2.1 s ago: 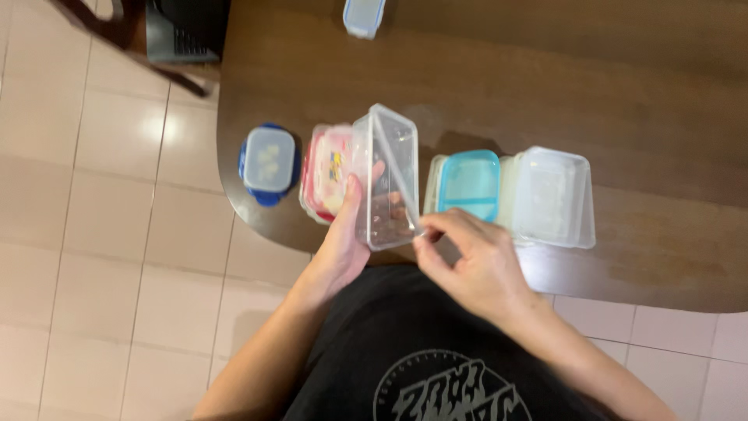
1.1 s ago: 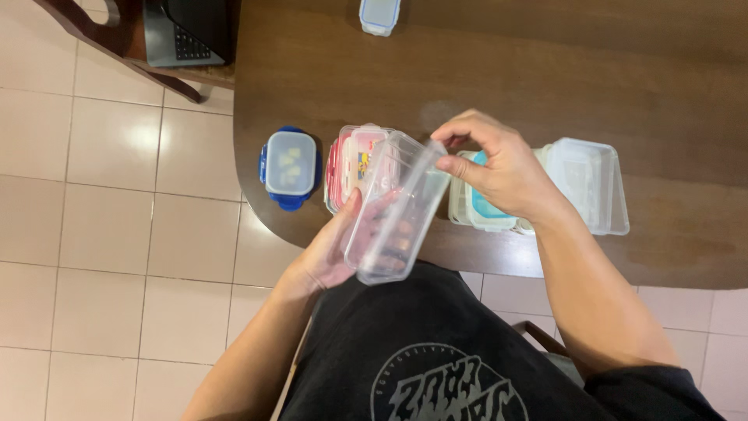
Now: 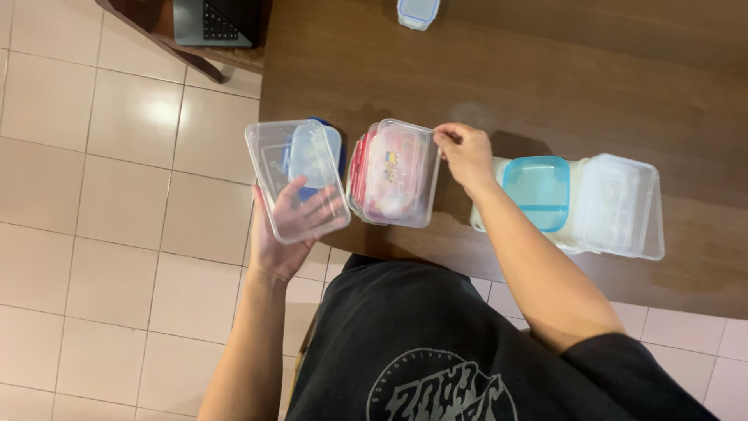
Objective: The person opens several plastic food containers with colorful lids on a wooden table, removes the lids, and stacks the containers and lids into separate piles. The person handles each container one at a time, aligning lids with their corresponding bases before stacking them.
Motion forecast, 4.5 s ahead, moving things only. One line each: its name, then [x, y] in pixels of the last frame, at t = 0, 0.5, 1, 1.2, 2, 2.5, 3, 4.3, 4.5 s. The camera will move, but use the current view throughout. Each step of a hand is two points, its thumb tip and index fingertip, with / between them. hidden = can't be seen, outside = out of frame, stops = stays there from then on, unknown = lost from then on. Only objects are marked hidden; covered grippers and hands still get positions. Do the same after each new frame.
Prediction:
clear rectangular container base: [297, 180] [313, 198] [417, 173] [525, 193] [633, 212] [638, 215] [616, 220] stops
narrow clear container base with tabs: [417, 12] [417, 12] [417, 12] [417, 12] [417, 12] [417, 12] [417, 12] [391, 10] [398, 43]
narrow blue-rimmed clip lid: [418, 8] [418, 8] [418, 8] [418, 8] [418, 8] [418, 8] [418, 8] [392, 6] [399, 38]
left hand: [251, 186]/[308, 177] [262, 198]/[322, 192] [377, 166]/[427, 172] [477, 181]/[480, 173] [624, 222]/[617, 195] [625, 222]/[622, 200] [573, 171]/[565, 154] [374, 34]/[369, 28] [378, 70]/[372, 57]
right hand: [436, 136]/[434, 134] [420, 133]/[425, 127] [463, 193]/[466, 180] [573, 218]/[577, 204] [676, 230]/[682, 213] [689, 228]/[690, 213] [636, 165]/[630, 150] [400, 29]/[410, 21] [409, 64]/[422, 52]

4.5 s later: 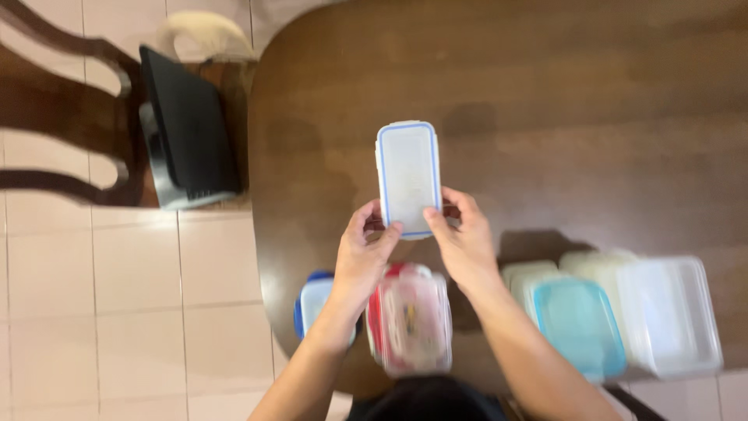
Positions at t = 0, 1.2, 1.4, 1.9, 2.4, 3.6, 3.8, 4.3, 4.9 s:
narrow clear container base with tabs: [408, 181] [488, 416] [480, 413] [489, 419] outside [446, 340] [439, 332] [464, 359] [456, 364]
narrow blue-rimmed clip lid: [408, 179] [491, 420] [482, 416] outside outside [450, 342] [444, 334] [470, 363] [469, 366]
left hand: [398, 224]/[385, 204] outside/[477, 413] outside/[463, 403] outside/[479, 409] outside/[477, 401] [457, 383]/[442, 339] [448, 377]/[432, 339] [458, 400]/[434, 342] [417, 371]/[457, 342]
right hand: [428, 210]/[436, 190] outside/[512, 416] outside/[501, 409] [519, 390]/[507, 362] [506, 401]/[516, 381] [499, 386]/[505, 415] [491, 385]/[503, 376] [498, 370]/[492, 341] [500, 385]/[515, 336]

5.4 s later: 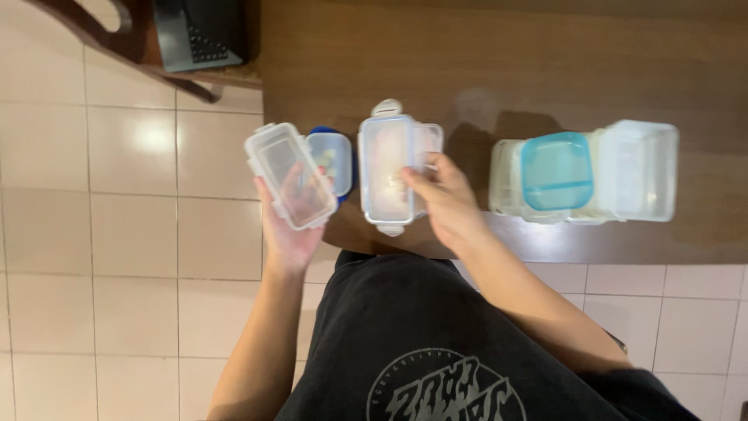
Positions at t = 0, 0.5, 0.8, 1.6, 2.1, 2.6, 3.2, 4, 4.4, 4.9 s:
narrow clear container base with tabs: [291, 177] [259, 201] [280, 186] [324, 173] [490, 184] outside [644, 185] [464, 202] [459, 190] [456, 184]
narrow blue-rimmed clip lid: [388, 168] [319, 171] [331, 167] [323, 169] [317, 170] stops
left hand: [253, 180]/[304, 159] [235, 206]/[276, 190] [257, 186]/[297, 179] [296, 168]/[341, 163] [446, 175]/[462, 171] [660, 212]/[654, 179] [567, 219]/[557, 195] [438, 236]/[431, 216] [431, 220]/[424, 208] [434, 218]/[427, 211]
right hand: [408, 173]/[412, 161] [325, 168]/[335, 164] [334, 181]/[361, 166] [349, 200]/[359, 184] [497, 221]/[498, 209] [734, 227]/[735, 211] [613, 234]/[612, 204] [464, 241]/[471, 218] [458, 229]/[460, 211] [507, 229]/[496, 222]

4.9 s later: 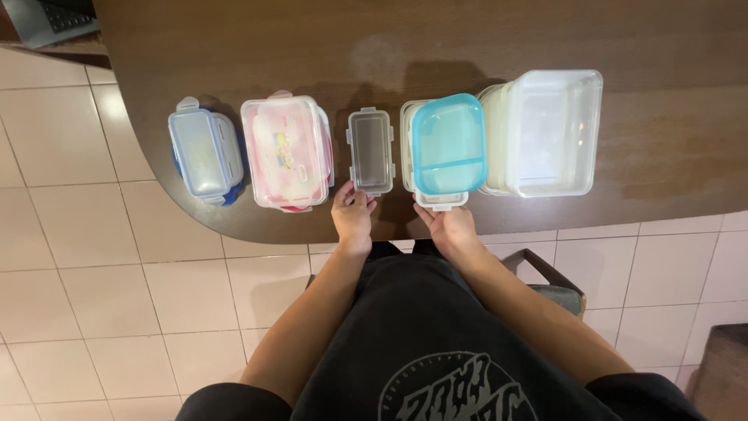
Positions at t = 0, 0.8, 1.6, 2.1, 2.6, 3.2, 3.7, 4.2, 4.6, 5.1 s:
clear rectangular container base: [555, 132] [555, 132] [555, 132] [555, 132] [555, 132] [533, 134] [542, 132] [582, 131] [591, 135] [599, 149]
clear rectangular lid: [284, 151] [284, 151] [284, 151] [270, 163] [373, 151] [515, 149] [514, 154] [585, 129] [608, 135] [616, 151]
narrow clear container base with tabs: [370, 151] [363, 123] [362, 129] stops
container stack with teal divided top: [446, 147] [437, 99] [441, 108] stops
left hand: [361, 190]/[355, 183] [355, 168]/[352, 164] [261, 184]/[241, 167] [243, 175]/[229, 163] [331, 162]/[327, 139] [478, 165]/[463, 148] [477, 170]/[461, 154] [531, 139]/[517, 119] [559, 144]/[541, 126] [572, 155]/[562, 136]
right hand: [439, 193]/[429, 186] [429, 157]/[421, 150] [339, 185]/[341, 162] [313, 181]/[319, 157] [506, 155]/[515, 137] [568, 146]/[584, 137] [586, 142]/[591, 141] [652, 141]/[647, 146] [680, 151]/[650, 150] [741, 74]/[659, 84]

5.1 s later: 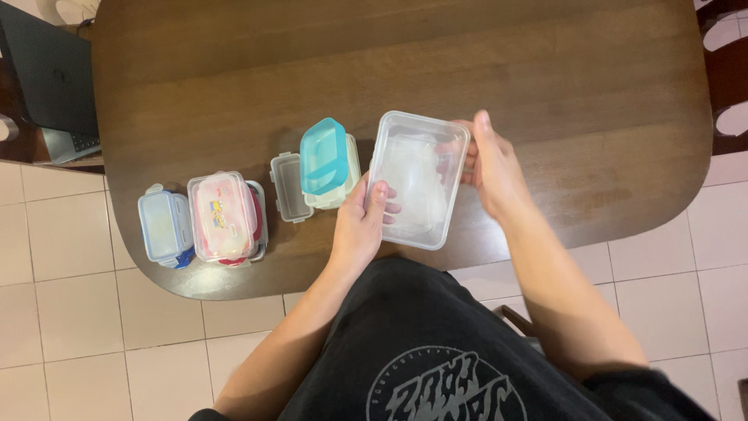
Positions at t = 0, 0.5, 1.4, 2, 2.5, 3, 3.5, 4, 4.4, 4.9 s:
clear rectangular container base: [417, 180] [431, 195] [377, 140] [393, 130] [463, 117] [525, 85] [519, 76] [520, 63] stops
clear rectangular lid: [418, 179] [431, 193] [376, 137] [393, 126] [463, 114] [526, 84] [519, 74] [522, 61] stops
left hand: [380, 184]/[388, 173] [398, 192]/[397, 170] [343, 153]/[349, 142] [358, 170]/[363, 149] [433, 159]/[422, 141] [503, 108]/[497, 101] [502, 104]/[492, 99] [506, 83]/[494, 79] [433, 113]/[435, 104] [259, 237]/[261, 225]
right hand: [481, 120]/[449, 132] [423, 115]/[421, 132] [411, 183]/[398, 178] [396, 192]/[414, 163] [495, 162]/[497, 156] [553, 109]/[547, 110] [547, 95]/[540, 99] [571, 98]/[565, 99] [519, 137]/[513, 131] [422, 183]/[435, 174]

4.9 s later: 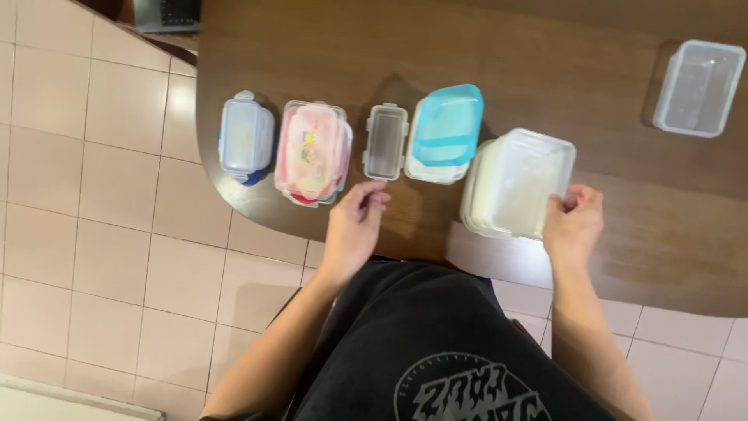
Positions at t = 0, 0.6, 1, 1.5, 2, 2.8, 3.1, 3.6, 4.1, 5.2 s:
clear rectangular container base: [529, 184] [523, 188] [538, 188] [495, 178] [258, 176] [239, 137] [353, 150] [418, 171] [433, 193] [397, 169]
clear rectangular lid: [311, 150] [311, 150] [311, 150] [311, 150] [311, 150] [344, 120] [361, 149] [420, 169] [435, 190] [398, 166]
left hand: [377, 198]/[381, 186] [352, 188]/[356, 177] [413, 202]/[418, 189] [428, 187]/[436, 165] [214, 189]/[238, 171] [192, 149]/[220, 132] [297, 150]/[328, 127] [377, 178]/[388, 141] [388, 194]/[404, 155] [352, 72]/[377, 88]
right hand: [551, 197]/[569, 192] [554, 197]/[563, 198] [566, 202]/[575, 204] [525, 192]/[537, 192] [340, 170]/[359, 170] [368, 160]/[367, 161] [399, 179]/[399, 180] [448, 205]/[451, 207] [509, 145]/[484, 146] [435, 196]/[422, 194]

